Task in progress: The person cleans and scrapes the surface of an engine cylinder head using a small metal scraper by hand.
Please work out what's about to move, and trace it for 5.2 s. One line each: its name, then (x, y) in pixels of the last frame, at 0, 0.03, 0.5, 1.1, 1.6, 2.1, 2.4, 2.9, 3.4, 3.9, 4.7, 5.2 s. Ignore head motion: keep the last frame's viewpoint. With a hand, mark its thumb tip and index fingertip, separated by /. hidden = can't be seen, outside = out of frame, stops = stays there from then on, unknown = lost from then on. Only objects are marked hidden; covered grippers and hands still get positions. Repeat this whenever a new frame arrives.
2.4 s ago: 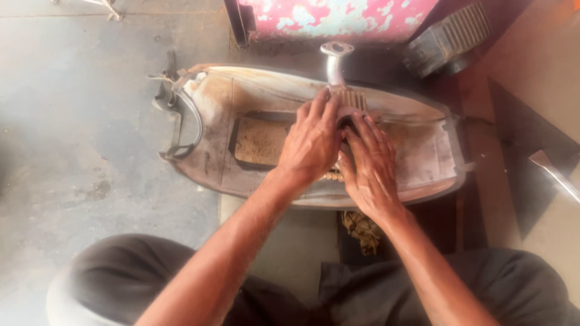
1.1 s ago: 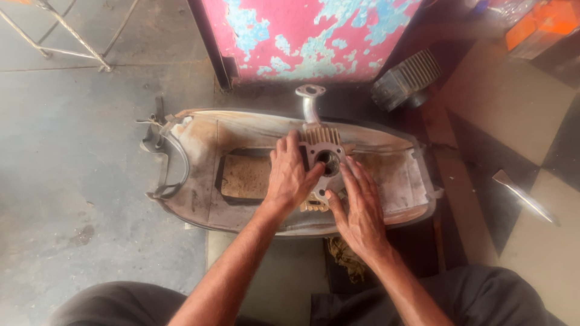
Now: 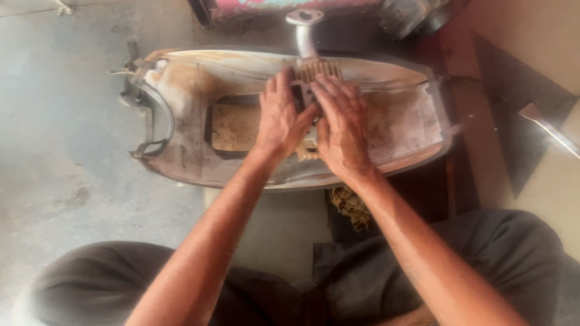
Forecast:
finned engine cylinder head with intake pipe: (315, 104) (315, 104) (315, 104) (315, 104) (315, 104) (315, 104) (315, 104) (311, 102) (309, 96) (305, 98) stops
long metal scraper with flared tip: (549, 129) (549, 129) (549, 129) (549, 129) (534, 129) (578, 97) (477, 160) (329, 134) (305, 118) (300, 116) (293, 105) (292, 100)
left hand: (317, 101)/(293, 70) (317, 103)/(293, 70) (323, 105)/(298, 71) (328, 91)/(301, 58) (399, 230)/(372, 245) (371, 247)/(358, 230) (284, 88)/(280, 86) (287, 77)/(277, 68) (281, 76)/(273, 72) (277, 76)/(273, 72) (279, 82)/(276, 75) (278, 81)/(276, 75)
right hand: (325, 115)/(315, 86) (326, 114)/(316, 86) (331, 118)/(324, 89) (497, 92)/(508, 73) (510, 121)/(526, 124) (525, 72)/(525, 64) (432, 129)/(432, 103) (354, 164)/(362, 130) (341, 151)/(337, 123) (337, 147)/(331, 121) (326, 140)/(323, 109) (325, 134)/(326, 109)

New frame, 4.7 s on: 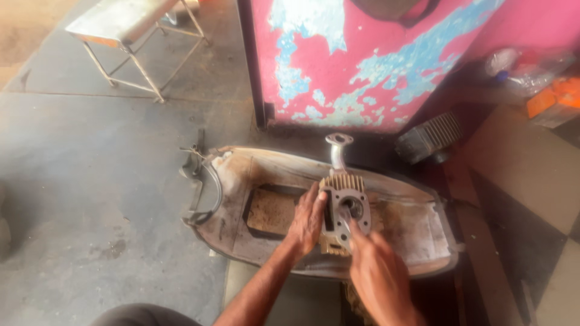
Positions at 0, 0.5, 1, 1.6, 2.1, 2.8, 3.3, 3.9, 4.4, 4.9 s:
finned engine cylinder head with intake pipe: (346, 213) (345, 212) (345, 207) (345, 209) (347, 207) (345, 202) (345, 199) (355, 204) stops
long metal scraper with flared tip: (351, 225) (350, 220) (351, 216) (352, 218) (351, 209) (409, 237) stops
small flat metal scraper blade: (528, 302) (528, 302) (528, 302) (528, 302) (528, 302) hidden hidden hidden hidden (485, 223)
left hand: (324, 193)/(315, 182) (323, 193)/(315, 182) (322, 194)/(317, 182) (323, 190)/(317, 179) (325, 191)/(316, 180) (320, 186)/(314, 175) (319, 185)/(313, 175) (332, 185)/(326, 176) (331, 186)/(317, 176) (331, 187)/(318, 176)
right hand: (357, 246)/(356, 219) (358, 242)/(359, 221) (354, 239)/(356, 222) (356, 241)/(356, 224) (354, 230)/(356, 209) (452, 219)/(455, 207) (456, 257)/(461, 255) (514, 271)/(515, 271) (523, 264)/(522, 265) (486, 220)/(479, 210)

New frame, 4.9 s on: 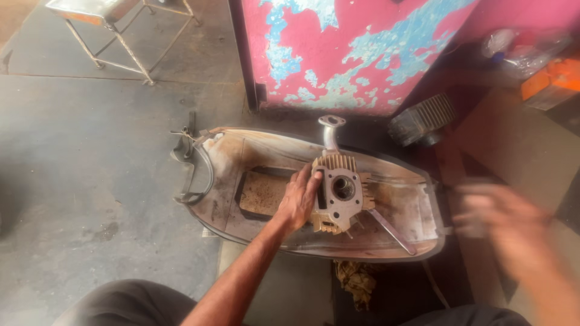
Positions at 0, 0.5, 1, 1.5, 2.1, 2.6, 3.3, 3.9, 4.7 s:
finned engine cylinder head with intake pipe: (339, 192) (338, 193) (335, 193) (332, 192) (331, 192) (331, 195) (333, 194) (335, 198) (339, 213)
small flat metal scraper blade: (471, 208) (353, 198) (360, 202) (344, 192) (344, 188) (342, 191) (343, 183) (346, 189) (368, 199)
left hand: (318, 174)/(307, 163) (328, 178)/(308, 162) (331, 186)/(305, 161) (328, 183)/(305, 161) (328, 183)/(304, 161) (326, 185)/(305, 161) (326, 185)/(303, 163) (331, 188)/(317, 157) (324, 201)/(300, 189)
right hand: (472, 205)/(466, 196) (361, 208)/(358, 192) (366, 207)/(367, 195) (356, 206)/(353, 192) (357, 207)/(355, 193) (355, 204)/(350, 189) (352, 203)/(346, 188) (355, 197)/(355, 181) (373, 213)/(372, 203)

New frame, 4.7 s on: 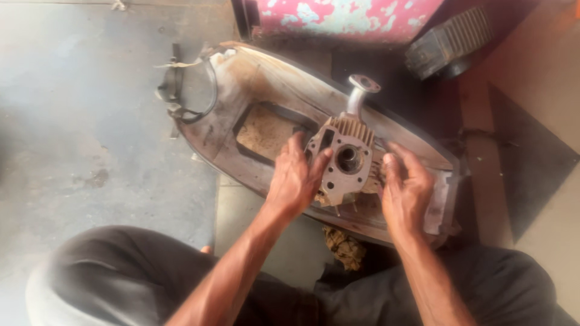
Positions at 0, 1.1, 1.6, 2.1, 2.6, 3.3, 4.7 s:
finned engine cylinder head with intake pipe: (345, 162) (336, 161) stops
dirty oval plastic cover panel: (311, 147) (301, 149) stops
small flat metal scraper blade: (382, 149) (352, 159) (351, 155) (352, 157) (352, 157) (345, 153) (343, 155)
left hand: (328, 149)/(300, 135) (355, 187)/(304, 134) (352, 185)/(302, 131) (352, 188)/(302, 132) (348, 187)/(303, 127) (346, 191)/(302, 125) (342, 197)/(302, 125)
right hand: (385, 161)/(385, 149) (361, 175)/(354, 161) (358, 169)/(352, 151) (362, 176)/(355, 156) (359, 173)/(352, 154) (359, 169)/(347, 151) (357, 166)/(342, 147)

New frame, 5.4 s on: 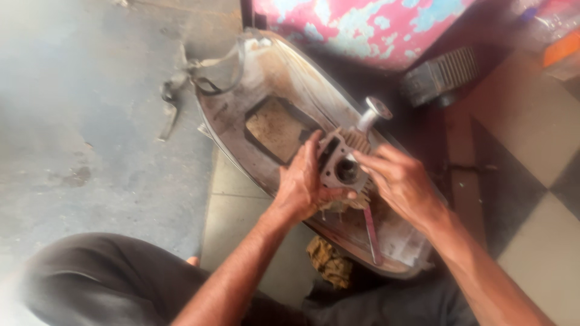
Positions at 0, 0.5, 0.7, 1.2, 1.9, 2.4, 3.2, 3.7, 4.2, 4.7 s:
small flat metal scraper blade: (353, 157) (357, 159) (350, 156) (342, 159) (405, 162) (380, 140) (377, 154) (383, 159) (385, 163) (384, 167)
left hand: (356, 201)/(317, 131) (355, 202)/(319, 132) (354, 202)/(318, 131) (351, 200)/(315, 129) (347, 214)/(312, 131) (349, 214)/(314, 130) (350, 209)/(314, 126) stops
right hand: (370, 174)/(356, 155) (366, 168)/(352, 152) (361, 169)/(348, 156) (358, 172)/(346, 158) (409, 170)/(398, 163) (372, 146)/(368, 143) (368, 160)/(365, 158) (369, 163)/(369, 154) (368, 166)/(369, 156) (371, 166)/(366, 165)

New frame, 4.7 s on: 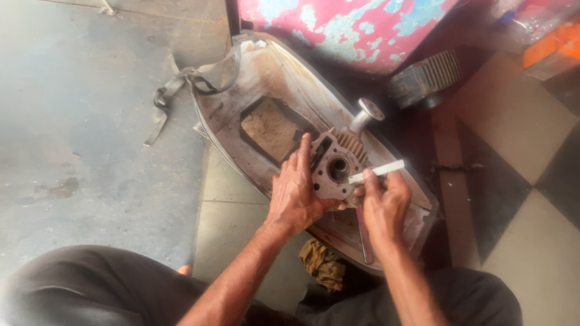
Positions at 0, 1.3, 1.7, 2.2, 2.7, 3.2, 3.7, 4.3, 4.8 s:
finned engine cylinder head with intake pipe: (337, 168) (337, 167) (336, 167) (336, 164) (343, 158) stops
small flat metal scraper blade: (376, 172) (366, 174) (370, 178) (363, 174) (388, 167) (387, 163) (380, 162) stops
left hand: (340, 213)/(305, 134) (343, 209)/(303, 135) (338, 211)/(304, 134) (343, 205)/(301, 134) (358, 196)/(303, 135) (348, 200)/(304, 132) stops
right hand: (363, 171)/(359, 169) (359, 174)/(358, 174) (357, 174)/(355, 175) (351, 173)/(351, 174) (379, 166)/(378, 169) (374, 163)/(372, 168) (368, 160)/(366, 170) stops

